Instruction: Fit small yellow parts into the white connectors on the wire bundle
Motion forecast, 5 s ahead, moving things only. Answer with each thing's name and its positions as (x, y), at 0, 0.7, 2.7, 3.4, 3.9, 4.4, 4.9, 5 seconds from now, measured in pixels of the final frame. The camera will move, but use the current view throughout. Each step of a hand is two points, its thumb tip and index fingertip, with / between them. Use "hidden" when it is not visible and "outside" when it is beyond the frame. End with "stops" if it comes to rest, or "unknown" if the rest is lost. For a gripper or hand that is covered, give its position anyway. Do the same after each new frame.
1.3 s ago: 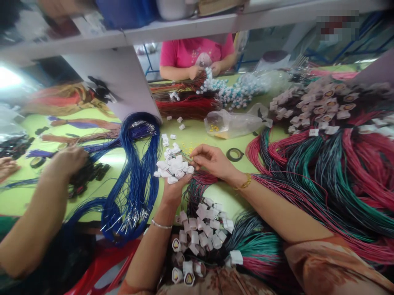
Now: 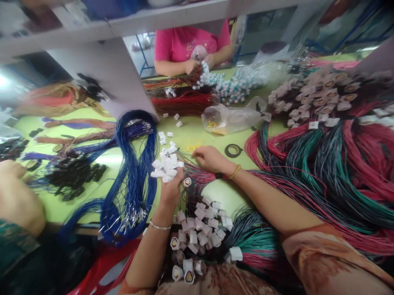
right hand: (198, 157)/(192, 158) (185, 163)/(185, 165) (188, 163)/(186, 163) (187, 179)/(176, 169) (190, 197)/(191, 198) (200, 156)/(194, 158) (194, 154)/(192, 156) (194, 154)/(191, 155)

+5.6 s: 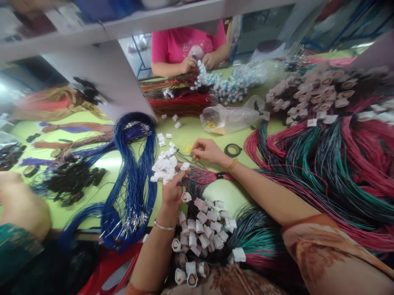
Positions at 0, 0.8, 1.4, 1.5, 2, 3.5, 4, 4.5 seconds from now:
right hand: (191, 152)/(192, 152) (191, 163)/(186, 166) (194, 165)/(193, 164) (194, 166)/(194, 160) (193, 165)/(195, 160) (190, 165)/(191, 168) (194, 197)/(190, 197) (195, 154)/(193, 156)

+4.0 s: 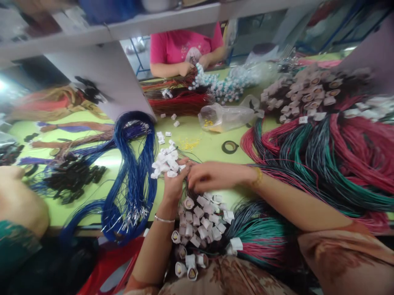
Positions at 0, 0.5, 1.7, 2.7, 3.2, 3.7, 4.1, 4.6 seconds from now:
left hand: (191, 166)/(187, 163) (187, 165)/(188, 165) (189, 167)/(185, 161) (187, 164)/(183, 162) (177, 159)/(184, 163) unknown
right hand: (193, 190)/(190, 191) (194, 151)/(192, 153) (191, 160)/(190, 164) (191, 166)/(190, 165) (201, 139)/(201, 141) (191, 154)/(190, 151) (189, 156)/(188, 158) (191, 158)/(192, 161)

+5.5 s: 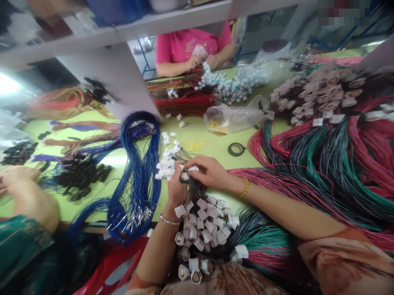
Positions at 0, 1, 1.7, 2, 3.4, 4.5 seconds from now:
left hand: (179, 162)/(186, 164) (197, 170)/(195, 163) (189, 166)/(187, 164) (189, 167)/(187, 163) (186, 163)/(188, 160) (192, 169)/(191, 166)
right hand: (189, 171)/(186, 169) (204, 140)/(203, 142) (195, 158)/(195, 154) (195, 161)/(191, 164) (204, 144)/(201, 143) (205, 144)/(208, 145)

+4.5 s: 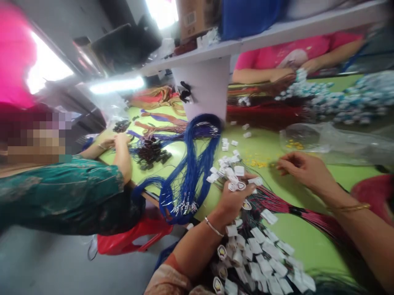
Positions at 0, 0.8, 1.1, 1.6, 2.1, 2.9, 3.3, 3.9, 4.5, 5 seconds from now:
left hand: (260, 185)/(255, 180) (261, 181)/(256, 177) (259, 182)/(255, 176) (257, 184)/(254, 177) (255, 179)/(250, 176) (264, 185)/(258, 185) (267, 185)/(264, 179) (262, 183)/(259, 181) (266, 188)/(259, 181) (265, 188)/(259, 180)
right hand: (276, 161)/(279, 164) (266, 173)/(262, 169) (270, 174)/(263, 173) (268, 179)/(265, 180) (254, 180)/(251, 180) (275, 160)/(278, 161) (275, 180)/(270, 176) (272, 181)/(266, 176) (275, 183)/(269, 184) (274, 185)/(273, 184)

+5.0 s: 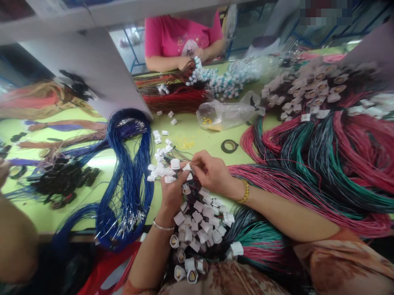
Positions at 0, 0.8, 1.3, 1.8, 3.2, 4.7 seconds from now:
left hand: (190, 170)/(187, 165) (184, 164)/(182, 166) (187, 168)/(186, 166) (189, 172)/(187, 168) (186, 164)/(182, 163) (186, 167)/(185, 166)
right hand: (194, 165)/(193, 165) (202, 132)/(198, 133) (195, 142)/(197, 141) (195, 163)/(192, 166) (198, 198)/(201, 201) (194, 152)/(196, 149)

